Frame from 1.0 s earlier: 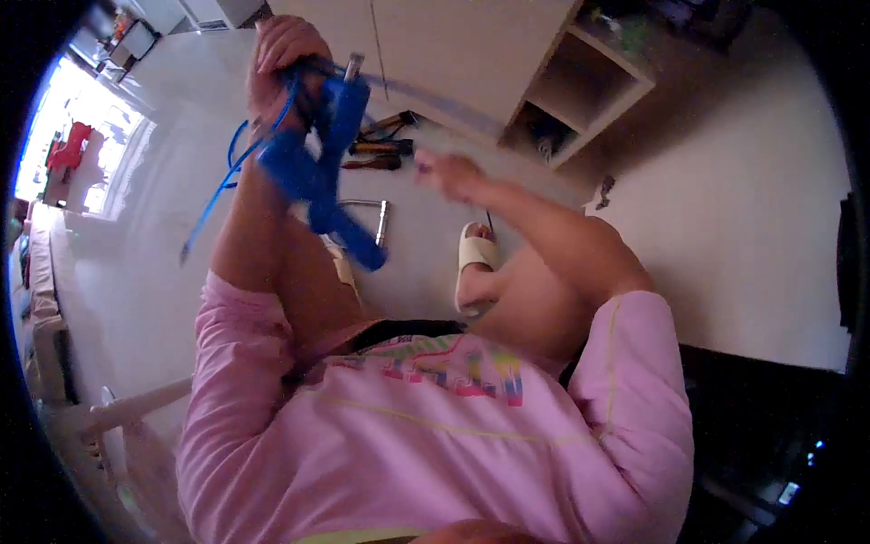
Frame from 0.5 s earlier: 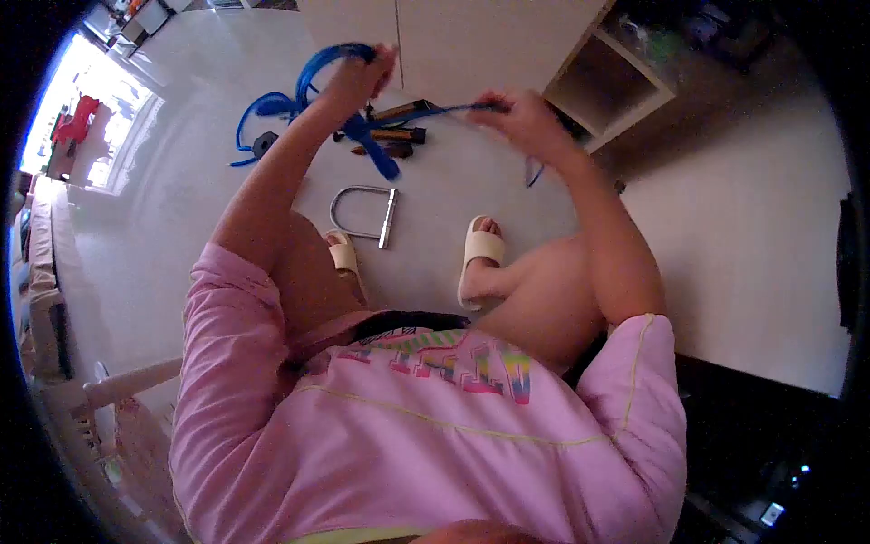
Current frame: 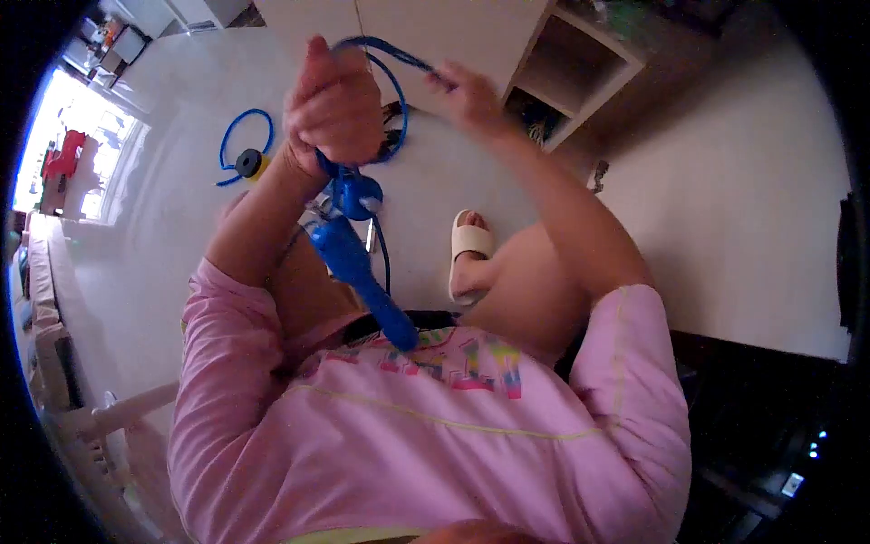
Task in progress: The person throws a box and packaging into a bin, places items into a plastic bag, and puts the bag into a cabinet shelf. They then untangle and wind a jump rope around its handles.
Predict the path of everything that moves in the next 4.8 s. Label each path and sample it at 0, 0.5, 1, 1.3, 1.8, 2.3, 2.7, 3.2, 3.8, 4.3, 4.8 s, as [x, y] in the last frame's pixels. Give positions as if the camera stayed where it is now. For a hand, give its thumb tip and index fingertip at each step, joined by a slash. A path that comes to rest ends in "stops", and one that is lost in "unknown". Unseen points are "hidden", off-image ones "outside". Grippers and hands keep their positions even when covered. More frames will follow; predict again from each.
blue jump rope: [352, 184] [374, 104] [368, 149] [380, 142] [365, 151] [369, 127] [373, 182] [361, 190] [387, 193] [390, 145] [348, 118]
left hand: [304, 36]/[292, 92] [353, 15]/[378, 30] [425, 106]/[406, 136] [376, 78]/[392, 96] [409, 144]/[400, 139] [420, 144]/[397, 139] [413, 119]/[410, 146] [392, 123]/[378, 152] [415, 154]/[432, 149] [415, 105]/[417, 108] [311, 43]/[329, 44]
right hand: [427, 86]/[428, 80] [329, 177]/[323, 190] [373, 146]/[375, 149] [384, 132]/[394, 149] [397, 112]/[400, 136] [409, 94]/[412, 115] [378, 152]/[398, 70] [381, 150]/[393, 125] [410, 100]/[410, 104] [395, 70]/[416, 44] [336, 215]/[337, 173]

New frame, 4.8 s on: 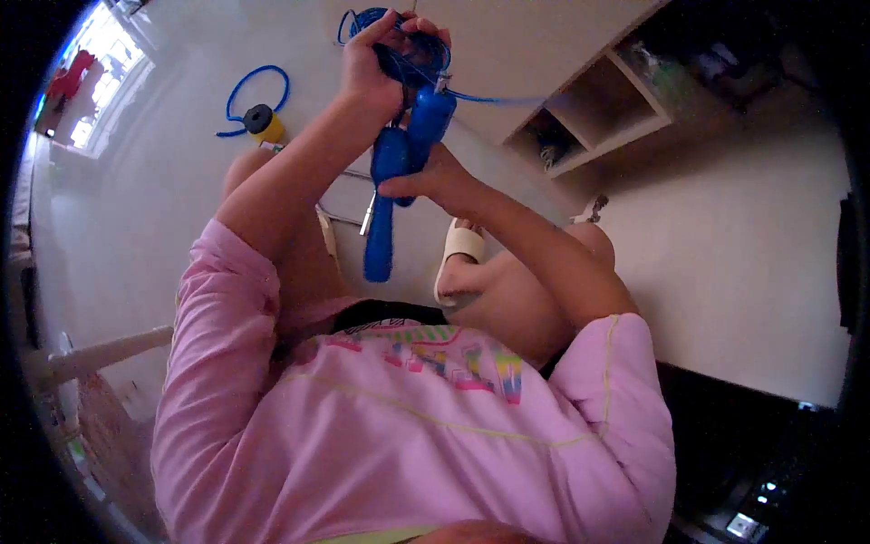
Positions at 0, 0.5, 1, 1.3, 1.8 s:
blue jump rope: [415, 98] [433, 106] [458, 128] [458, 125] [438, 135]
left hand: [398, 12]/[415, 19] [375, 15]/[377, 15] [449, 100]/[467, 115] [456, 91]/[488, 116] [442, 110]/[454, 122]
right hand: [380, 192]/[383, 149] [415, 138]/[423, 129] [454, 115]/[468, 95] [452, 117]/[475, 94] [424, 141]/[462, 109]

